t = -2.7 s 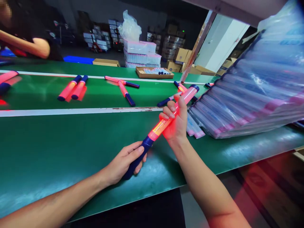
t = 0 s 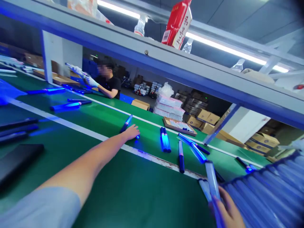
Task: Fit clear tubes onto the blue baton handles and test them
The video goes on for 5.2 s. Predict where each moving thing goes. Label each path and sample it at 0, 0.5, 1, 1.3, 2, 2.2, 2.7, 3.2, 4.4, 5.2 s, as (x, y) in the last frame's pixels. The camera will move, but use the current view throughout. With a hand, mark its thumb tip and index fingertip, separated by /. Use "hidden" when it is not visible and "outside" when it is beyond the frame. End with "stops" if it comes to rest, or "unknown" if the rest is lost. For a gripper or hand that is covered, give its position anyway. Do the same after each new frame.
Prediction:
clear tube with blue cap: hidden (193, 176) (199, 180) (207, 182) (197, 178) (196, 167) (194, 163) (172, 134) stops
blue baton handle: (137, 135) outside outside outside (159, 226) (160, 213) (161, 219) (167, 160) stops
clear tube with blue cap: hidden hidden hidden (180, 207) (180, 207) (180, 207) (173, 204) (169, 203) (166, 184) (185, 196)
blue baton handle: hidden hidden hidden hidden hidden hidden hidden hidden (16, 132) (141, 149)
left hand: (144, 136)/(144, 132) outside/(174, 214) outside (174, 227)/outside (169, 222)/(172, 209) (175, 211)/(176, 192) (171, 215)/(170, 213) (164, 139)/(163, 135) (20, 140)/(16, 136) (140, 158)/(140, 154)

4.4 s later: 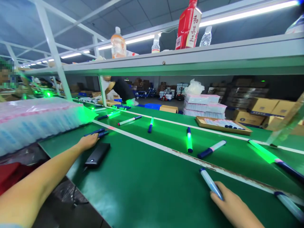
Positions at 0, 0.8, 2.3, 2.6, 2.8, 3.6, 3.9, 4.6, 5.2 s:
clear tube with blue cap: (211, 185) (238, 197) hidden (219, 184) (219, 187) (255, 190) (266, 193) (292, 198) (278, 195)
blue baton handle: (99, 136) (176, 147) (104, 143) (104, 143) (104, 143) hidden hidden hidden hidden
blue baton handle: hidden hidden (93, 131) (96, 134) (93, 139) (204, 197) (214, 208) (216, 205) (214, 220)
left hand: (101, 139)/(99, 137) (176, 153)/(175, 150) (96, 135)/(94, 133) (100, 137)/(98, 136) (99, 133)/(98, 134) (215, 196)/(215, 194) (220, 215)/(223, 213) (222, 214)/(221, 200) (224, 218)/(231, 227)
right hand: (213, 192)/(211, 188) (225, 173)/(225, 174) unknown

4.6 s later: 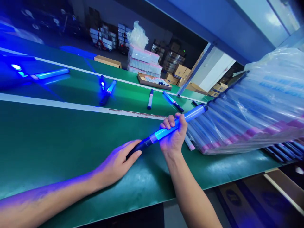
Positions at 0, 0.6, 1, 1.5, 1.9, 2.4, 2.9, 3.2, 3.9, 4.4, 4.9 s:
clear tube with blue cap: (179, 124) (173, 126) (174, 125) (160, 96) (165, 94) (133, 88) stops
blue baton handle: (138, 148) (135, 160) (133, 162) (137, 133) (133, 113) (130, 101) (130, 101) (130, 101) (130, 101) (130, 101) hidden
clear tube with blue cap: (189, 142) (189, 142) (189, 142) (189, 142) (189, 142) (189, 142) (189, 142) (189, 142) (171, 114) (175, 119) (178, 119)
blue baton handle: (102, 82) (102, 82) (102, 82) (102, 82) (102, 82) (102, 82) (138, 71) (114, 113) (82, 152) (135, 146) (136, 152)
left hand: (142, 152)/(143, 142) (142, 155)/(146, 156) (140, 155)/(146, 160) (147, 129)/(156, 124) (150, 127)/(155, 128) (129, 91)/(129, 90) (122, 104)/(122, 96) (130, 126)/(136, 115) (128, 136)/(133, 136) (139, 147)/(142, 143) (140, 149)/(142, 153)
right hand: (182, 114)/(178, 116) (177, 116)/(177, 122) (177, 117)/(177, 123) (154, 96)/(152, 93) (155, 98)/(155, 101) (152, 95)/(153, 94) (154, 99)/(152, 99) (142, 130)/(138, 119) (169, 108)/(168, 108) (174, 112)/(173, 113) (174, 111)/(174, 115)

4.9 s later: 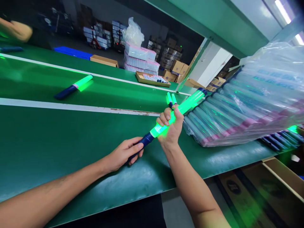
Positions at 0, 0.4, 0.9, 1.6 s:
clear tube with blue cap: (178, 113) (170, 112) (182, 97) (173, 84)
blue baton handle: (140, 146) (137, 143) (132, 152) (135, 152)
left hand: (145, 143)/(146, 148) (143, 144)/(144, 144) (141, 145)/(144, 140) (149, 133)/(150, 138)
right hand: (174, 106)/(174, 110) (168, 105)/(169, 109) (177, 82)/(171, 82) (156, 92)/(155, 91)

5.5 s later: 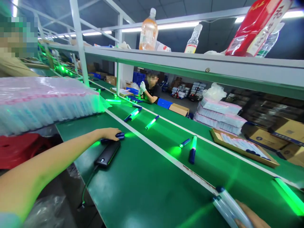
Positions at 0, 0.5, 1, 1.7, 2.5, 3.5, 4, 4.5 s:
clear tube with blue cap: hidden (185, 195) (180, 185) (218, 163) (233, 167) (207, 179) (185, 139) (185, 139)
blue baton handle: (185, 142) (185, 142) (195, 145) (186, 197) (190, 206) (187, 196) (186, 155) (186, 155)
clear tube with blue cap: hidden outside outside outside outside outside (236, 222) (250, 192)
blue baton handle: hidden hidden hidden hidden hidden hidden (117, 133) (124, 127)
left hand: (118, 140)/(122, 134) (160, 130)/(154, 129) (209, 151)/(205, 148) (209, 189)/(209, 190) (210, 189)/(211, 199) (201, 194)/(203, 200) (161, 136)/(160, 133) (131, 127)/(128, 127)

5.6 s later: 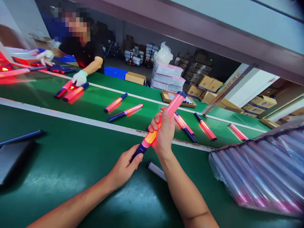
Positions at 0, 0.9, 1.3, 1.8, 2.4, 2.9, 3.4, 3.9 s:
clear tube with blue cap: (164, 120) (144, 126) (133, 107) (133, 107) (133, 107) (133, 107) (133, 107) hidden
blue baton handle: (136, 156) (131, 163) (130, 120) (130, 120) (130, 120) (130, 120) hidden hidden
clear tube with blue cap: (157, 171) (157, 171) (165, 166) (156, 146) (178, 121) (177, 122) (168, 123) (160, 128)
blue baton handle: (21, 137) (21, 137) (21, 137) (3, 146) (133, 145) (143, 155) (146, 155) (141, 159)
left hand: (142, 155)/(143, 156) (137, 143)/(140, 147) (104, 107)/(103, 104) (25, 136)/(26, 135) (132, 140)/(133, 132) (160, 150)/(155, 148) (160, 152)/(154, 152) (144, 155)/(151, 157)
right hand: (166, 110)/(162, 111) (138, 133)/(139, 123) (164, 169)/(163, 164) (149, 141)/(151, 135) (189, 103)/(182, 102) (190, 103)/(184, 103) (179, 104)/(173, 104) (155, 130)/(155, 122)

